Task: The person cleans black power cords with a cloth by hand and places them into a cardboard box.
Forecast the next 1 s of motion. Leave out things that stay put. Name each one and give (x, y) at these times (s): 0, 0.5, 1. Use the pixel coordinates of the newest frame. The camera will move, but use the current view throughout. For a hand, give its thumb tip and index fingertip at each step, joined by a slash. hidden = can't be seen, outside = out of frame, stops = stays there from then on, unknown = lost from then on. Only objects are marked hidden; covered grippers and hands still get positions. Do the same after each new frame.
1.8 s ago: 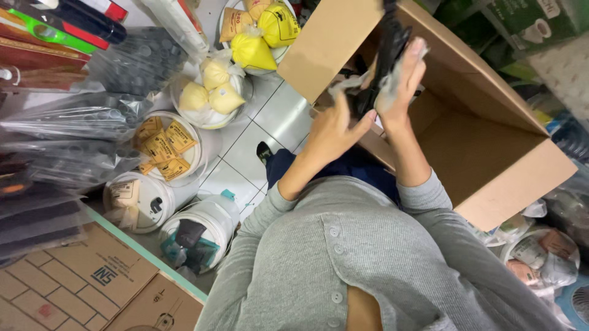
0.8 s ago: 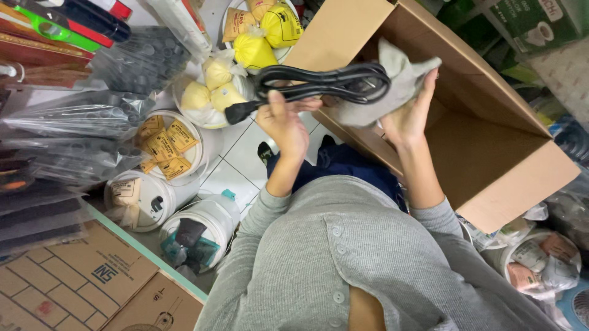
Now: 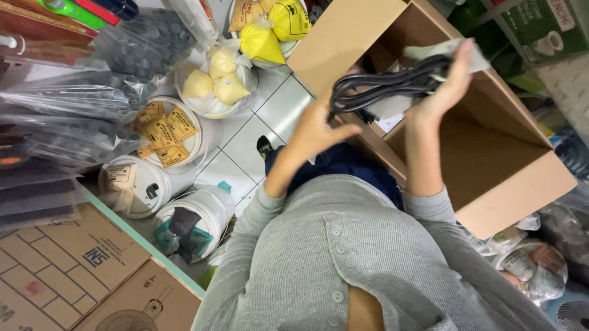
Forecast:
grey cleaning cloth: (446, 57) (376, 70) (289, 113)
coiled black power cord: (391, 85) (320, 95) (249, 137)
left hand: (358, 124)/(347, 93) (274, 104)/(272, 86) (214, 146)/(210, 137)
right hand: (471, 46)/(446, 54) (374, 57)/(369, 57) (287, 136)/(271, 103)

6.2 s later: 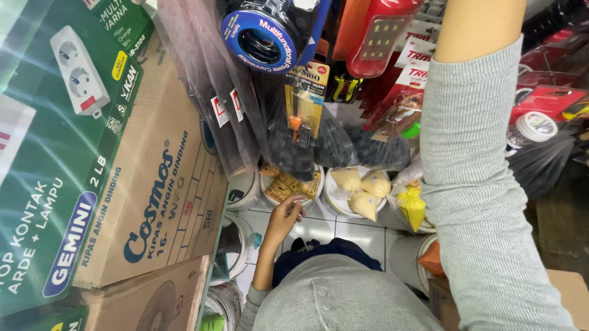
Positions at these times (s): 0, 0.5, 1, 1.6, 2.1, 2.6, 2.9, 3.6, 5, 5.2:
grey cleaning cloth: hidden hidden (470, 106) (349, 256) (419, 300) (416, 295) (418, 292) (424, 294) outside outside
left hand: (301, 204)/(306, 198) (302, 202)/(306, 194) (305, 212)/(310, 207) (336, 235)/(341, 235) (423, 290)/(419, 286) (417, 306)/(420, 298) (418, 299)/(420, 295) (424, 301)/(427, 297) (454, 316)/(450, 315) (448, 316)/(450, 308)

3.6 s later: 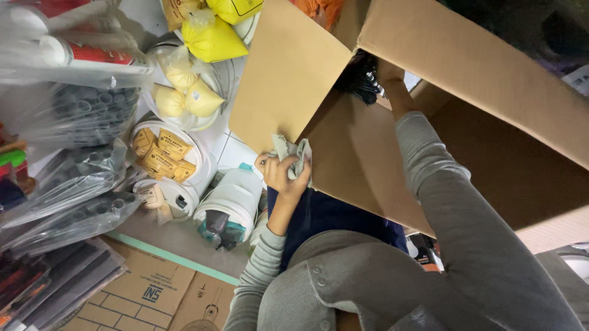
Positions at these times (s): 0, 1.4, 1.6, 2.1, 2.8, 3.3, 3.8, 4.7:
grey cleaning cloth: (294, 154) (335, 226) (314, 250) (301, 295) (297, 297) (258, 262) (295, 213) (250, 263)
coiled black power cord: hidden (299, 232) (285, 261) (279, 295) (274, 260) (276, 244) (260, 258) (206, 268)
left hand: (305, 156)/(296, 160) (281, 243)/(294, 214) (266, 267)/(278, 225) (266, 297)/(258, 255) (223, 263)/(248, 222) (257, 205)/(269, 171) (266, 270)/(279, 250) (205, 283)/(163, 275)
right hand: (372, 47)/(376, 28) (329, 252)/(310, 236) (359, 264)/(342, 213) (287, 313)/(285, 262) outside/(275, 266) (245, 261)/(263, 255) (303, 216)/(287, 180) (237, 264)/(235, 254)

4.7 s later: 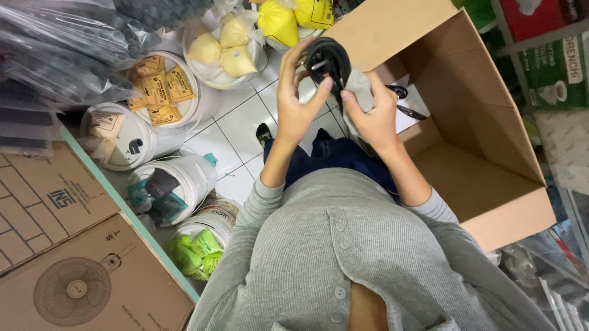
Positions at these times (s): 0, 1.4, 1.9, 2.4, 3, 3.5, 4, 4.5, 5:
grey cleaning cloth: (357, 97) (370, 101) (396, 94) (383, 107) (406, 92) (362, 113) (379, 134) (460, 80) (464, 82)
coiled black power cord: (329, 72) (339, 71) (340, 83) (333, 87) (344, 93) (329, 100) (333, 110) (379, 96) (355, 102)
left hand: (325, 79)/(308, 43) (337, 75)/(334, 66) (313, 78)/(311, 70) (301, 77)/(297, 73) (323, 76)/(320, 79) (322, 86)/(319, 86) (313, 91)/(317, 91) (329, 99)/(330, 99) (322, 96)/(323, 94)
right hand: (344, 92)/(352, 82) (358, 87)/(365, 71) (424, 67)/(393, 57) (372, 97)/(364, 91) (435, 83)/(399, 70) (347, 94)/(347, 87) (360, 139)/(357, 114) (446, 64)/(464, 46) (493, 68)/(471, 55)

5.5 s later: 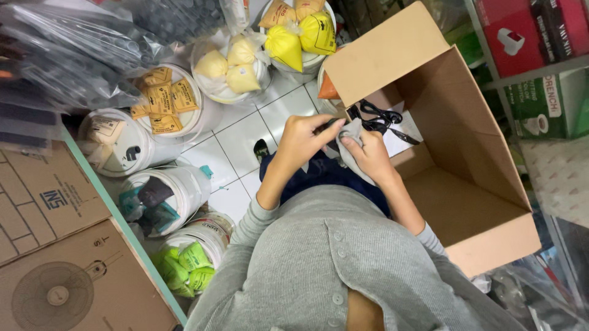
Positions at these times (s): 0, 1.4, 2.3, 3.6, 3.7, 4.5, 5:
grey cleaning cloth: (352, 147) (383, 131) (442, 119) (364, 135) (351, 142) (383, 139) (322, 150)
coiled black power cord: (329, 129) (346, 127) (322, 136) (325, 131) (318, 132) (315, 134) (285, 135)
left hand: (340, 125)/(338, 121) (339, 120)/(339, 112) (275, 108)/(285, 106) (301, 115)/(302, 110) (309, 119)/(308, 116) (282, 113)/(283, 111) (267, 125)/(269, 125)
right hand: (343, 141)/(344, 137) (391, 115)/(379, 116) (493, 93)/(463, 82) (364, 126)/(360, 128) (347, 142)/(349, 126) (392, 147)/(375, 126) (317, 157)/(312, 135)

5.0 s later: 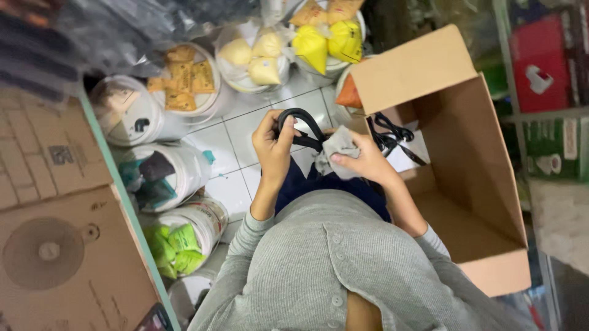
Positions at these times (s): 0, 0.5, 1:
grey cleaning cloth: (338, 152) (319, 134) (248, 140)
coiled black power cord: (306, 131) (248, 151) (183, 142)
left hand: (291, 118)/(293, 118) (210, 142)/(214, 140) (119, 140)/(125, 134)
right hand: (333, 157)/(330, 136) (321, 112)/(314, 116) (241, 148)/(243, 125)

